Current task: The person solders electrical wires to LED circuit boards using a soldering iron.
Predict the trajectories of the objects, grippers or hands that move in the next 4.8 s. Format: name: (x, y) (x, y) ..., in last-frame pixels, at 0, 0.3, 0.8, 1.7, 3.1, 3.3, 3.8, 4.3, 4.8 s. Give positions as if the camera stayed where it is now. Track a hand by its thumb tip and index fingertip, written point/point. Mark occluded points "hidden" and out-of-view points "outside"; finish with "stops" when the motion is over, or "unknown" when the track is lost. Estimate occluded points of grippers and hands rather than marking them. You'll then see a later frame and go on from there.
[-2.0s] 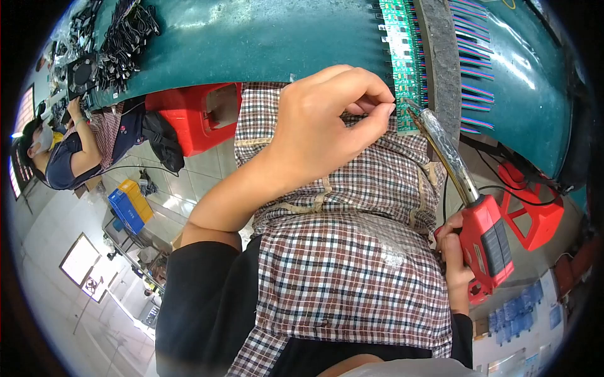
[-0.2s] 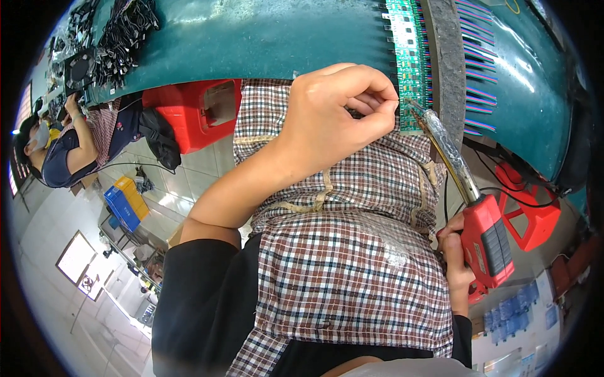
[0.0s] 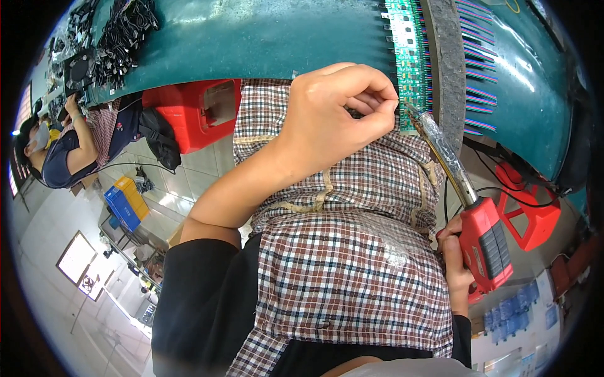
red soldering gun: (483, 238) (485, 237) (482, 236) (489, 238) (560, 223) (562, 224) hidden (587, 184) (488, 257)
right hand: (446, 236)/(447, 232) (440, 239)/(443, 228) (440, 237)/(444, 225) (450, 234)/(450, 230) (537, 212)/(539, 199) (540, 210)/(542, 197) (575, 121)/(577, 119) (563, 170)/(563, 158) (444, 257)/(457, 231)

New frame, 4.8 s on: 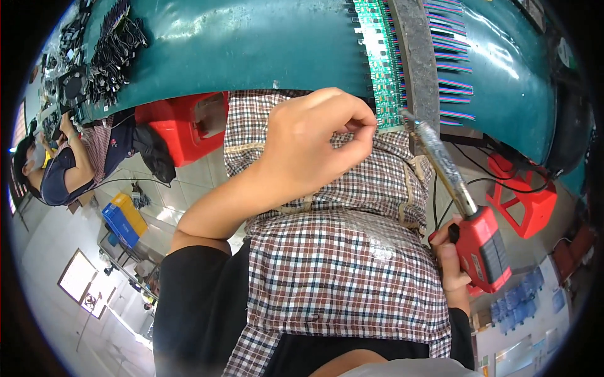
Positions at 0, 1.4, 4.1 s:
red soldering gun: (480, 243) (470, 233) (478, 237)
right hand: (436, 247)/(447, 221) (428, 237)/(431, 229) (438, 235)/(442, 232)

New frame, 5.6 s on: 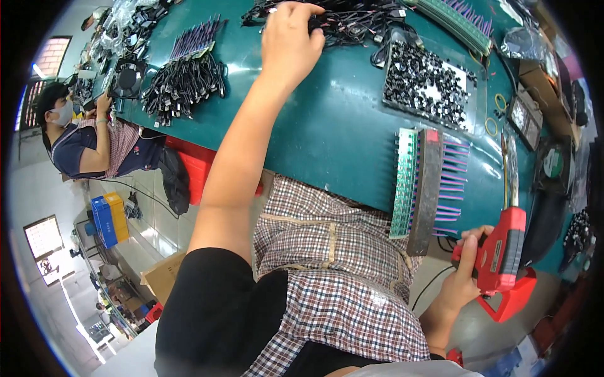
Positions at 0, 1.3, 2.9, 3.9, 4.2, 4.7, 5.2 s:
red soldering gun: (503, 245) (502, 268) (478, 280) (473, 279) (472, 275) (494, 276) (460, 230)
green circuit board strip with colored wires: (405, 183) (405, 183) (405, 183) (405, 183) (405, 183) (405, 183) (411, 203)
dark metal weight bar with red end: (427, 192) (427, 192) (427, 192) (427, 192) (427, 192) (427, 192) (436, 204)
coiled black USB cable: hidden (398, 148) hidden (330, 141) (332, 140) (333, 140) (402, 155)
left hand: (313, 25)/(314, 10) (404, 147)/(405, 143) (408, 159)/(399, 157) (408, 161)/(403, 156) (407, 160)/(404, 156) (405, 158)/(403, 155) (411, 158)/(407, 144)
right hand: (470, 237)/(484, 226) (464, 273)/(479, 249) (437, 285)/(449, 269) (432, 284)/(439, 273) (433, 281)/(440, 272) (450, 275)/(456, 265) (413, 234)/(462, 220)

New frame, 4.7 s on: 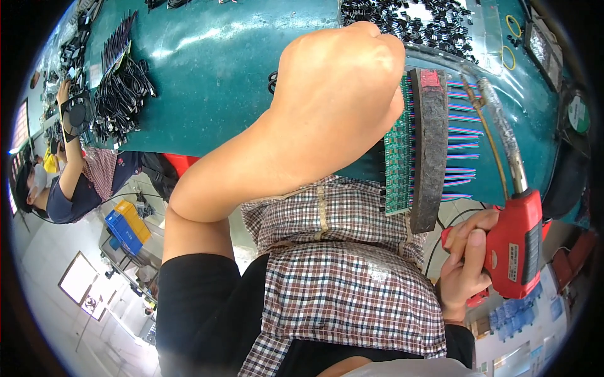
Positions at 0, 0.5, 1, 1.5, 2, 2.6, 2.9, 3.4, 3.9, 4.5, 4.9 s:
red soldering gun: (516, 236) (471, 171) (495, 172) (476, 140) (502, 150) (479, 135) (477, 128) (523, 183) (529, 212) (546, 211) (532, 154)
green circuit board strip with colored wires: (397, 144) (400, 144) (390, 130) (378, 130) (390, 126) (384, 121) stops
dark metal weight bar with red end: (430, 151) (434, 142) (442, 132) (434, 120) (441, 119) (430, 113) (432, 111) (433, 124) stops
coiled black USB cable: (274, 83) (374, 80) (356, 69) (262, 97) (279, 96) (269, 84) (277, 82) (293, 79) stops
coiled black USB cable: hidden hidden hidden hidden hidden hidden hidden (198, 17) (229, 41) (294, 84) (376, 151)
coiled black USB cable: hidden hidden hidden hidden hidden hidden hidden outside (221, 25) (204, 43) (204, 43)
left hand: (379, 82)/(373, 79) (388, 80)/(376, 64) (376, 80)/(365, 64) (375, 83)/(362, 51) (392, 74)/(379, 50) (379, 74)/(359, 41) (368, 48)/(350, 27) (204, 23)/(199, 12) (229, 52)/(225, 42) (334, 76)/(341, 74) (417, 169)/(412, 169)
right hand: (462, 232)/(469, 217) (410, 178)/(472, 159) (428, 157)/(484, 147) (430, 141)/(481, 129) (432, 142)/(491, 131) (431, 135)/(483, 122) (436, 135)/(485, 120) (466, 168)/(492, 157) (474, 192)/(502, 178) (470, 205)/(513, 170) (438, 176)/(476, 129)

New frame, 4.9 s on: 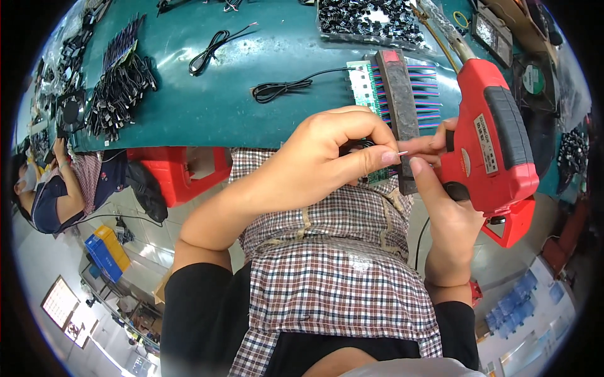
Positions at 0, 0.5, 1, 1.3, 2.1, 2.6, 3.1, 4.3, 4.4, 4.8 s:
red soldering gun: (491, 127) (471, 137) (494, 136) (488, 137) (506, 168) (472, 198) (469, 195) (472, 203) stops
coiled black USB cable: (357, 146) (357, 142) (357, 138) (357, 137) (342, 82) (352, 79) (355, 77) (358, 79) (359, 81) (364, 82)
left hand: (393, 156)/(389, 160) (380, 170)/(384, 161) (377, 137)/(371, 133) (377, 136)/(371, 131) (354, 83)/(347, 79) (357, 88)/(343, 77) (357, 80)/(342, 83) (358, 84)/(342, 85) stops
right hand: (413, 163)/(439, 117) (402, 170)/(427, 130) (418, 156)/(448, 123) (412, 160)/(427, 118) (458, 182)/(467, 152) (430, 213)/(436, 198) (426, 210)/(432, 202) (430, 216)/(435, 206) stops

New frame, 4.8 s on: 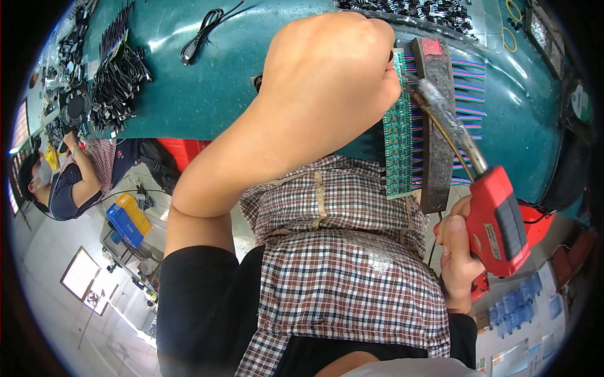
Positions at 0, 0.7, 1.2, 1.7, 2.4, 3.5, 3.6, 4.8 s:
red soldering gun: (496, 215) (510, 221) (516, 229) (501, 230) (490, 213) (498, 222) (498, 222) (485, 215)
coiled black USB cable: (391, 57) (356, 65) (332, 72) hidden hidden hidden hidden hidden
coiled black USB cable: (202, 36) (202, 36) (224, 9) (378, 79) (392, 78) (260, 98) (260, 98) (259, 68)
left hand: (381, 65)/(366, 62) (391, 80)/(375, 64) (246, 2)/outside (376, 82)/(374, 76) (378, 78)/(376, 74) (377, 78)/(371, 74) (379, 79)/(371, 75) (379, 70)/(370, 68)
right hand: (448, 218)/(456, 212) (468, 221)/(472, 213) (476, 221)/(479, 214) (459, 224)/(464, 220) (443, 216)/(450, 205) (450, 221)/(454, 222) (450, 221)/(455, 223) (439, 220)/(446, 213)

